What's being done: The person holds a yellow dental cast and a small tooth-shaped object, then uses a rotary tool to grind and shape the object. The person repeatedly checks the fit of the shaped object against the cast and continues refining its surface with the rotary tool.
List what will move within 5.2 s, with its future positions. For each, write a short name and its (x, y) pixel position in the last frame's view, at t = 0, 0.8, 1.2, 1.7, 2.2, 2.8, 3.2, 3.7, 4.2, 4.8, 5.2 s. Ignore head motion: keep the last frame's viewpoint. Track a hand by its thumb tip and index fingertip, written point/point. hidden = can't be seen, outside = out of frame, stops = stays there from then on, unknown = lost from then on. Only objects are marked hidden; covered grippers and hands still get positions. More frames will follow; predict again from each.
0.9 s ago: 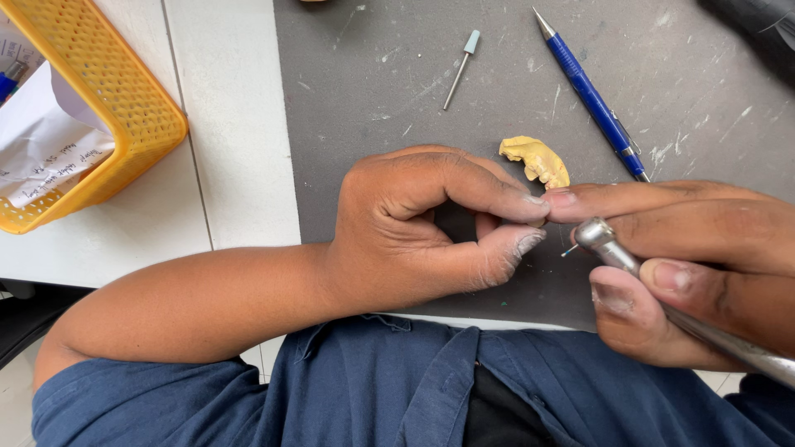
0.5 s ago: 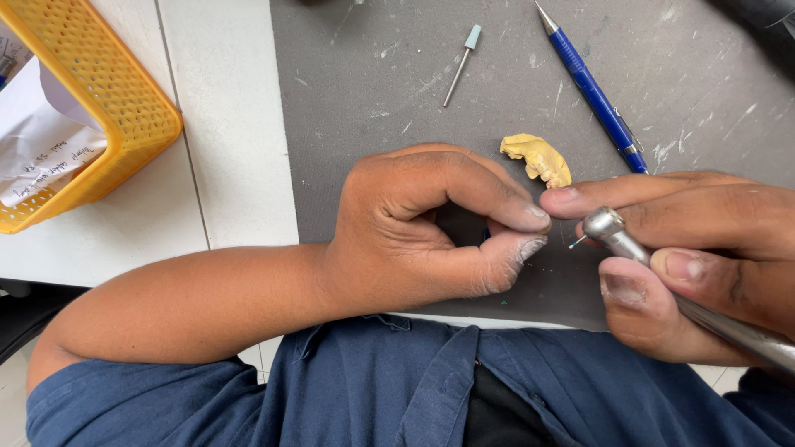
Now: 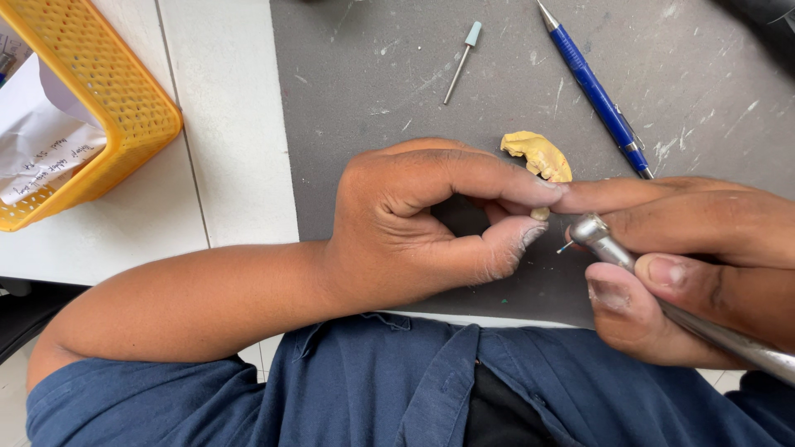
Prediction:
small tooth-shaped piece: (540, 214) hidden hidden (542, 243) (540, 245) (540, 244) (540, 246) (540, 246) (543, 241) (543, 236) (546, 235)
left hand: (531, 234)/(543, 197) (532, 263)/(518, 231) (529, 274)/(510, 241) (530, 278)/(511, 245) (530, 275)/(508, 245) (532, 274)/(511, 244) (532, 274)/(511, 244) (530, 278)/(511, 246) (525, 269)/(514, 241) (524, 263)/(510, 224) (523, 272)/(489, 241)
right hand: (620, 270)/(592, 261) (637, 256)/(603, 240) (584, 256)/(593, 249) (581, 265)/(627, 248) (580, 263)/(617, 244) (581, 262)/(623, 241) (576, 260)/(622, 256) (590, 264)/(628, 253) (591, 250)/(605, 232) (668, 265)/(612, 264) (573, 241)/(570, 232)

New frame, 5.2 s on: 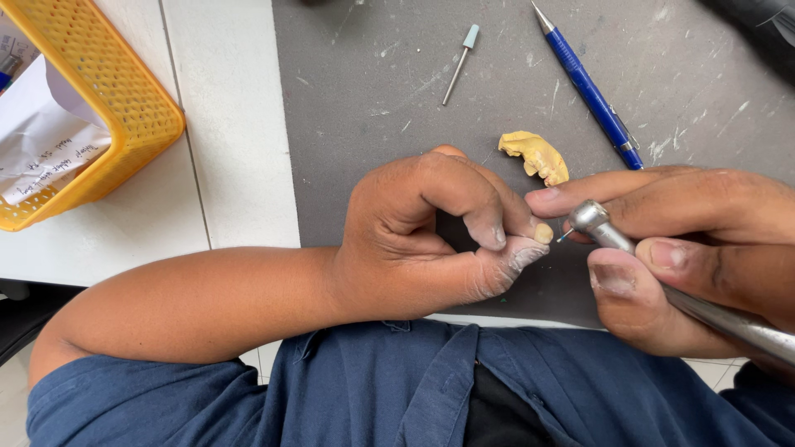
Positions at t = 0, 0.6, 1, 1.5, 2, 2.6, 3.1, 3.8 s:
silver dental rotary handpiece: (688, 303) (686, 311) (707, 309) (707, 306) (688, 315) (662, 318) (654, 319) (654, 323)
small tooth-shaped piece: (543, 232) (544, 231) (540, 230) (544, 205) hidden hidden hidden hidden
left hand: (520, 269)/(486, 239) (531, 265)/(483, 251) (523, 260)/(512, 227) (534, 231)/(529, 204) (541, 263)/(540, 233) (534, 262)/(550, 237) (532, 269)/(543, 246) (531, 273)/(562, 260)
right hand: (570, 239)/(567, 231) (656, 264)/(603, 263) (601, 242)/(593, 242) (635, 257)/(645, 266) (609, 269)/(622, 243) (558, 268)/(569, 281) (555, 280)/(530, 250) (563, 279)/(540, 246)

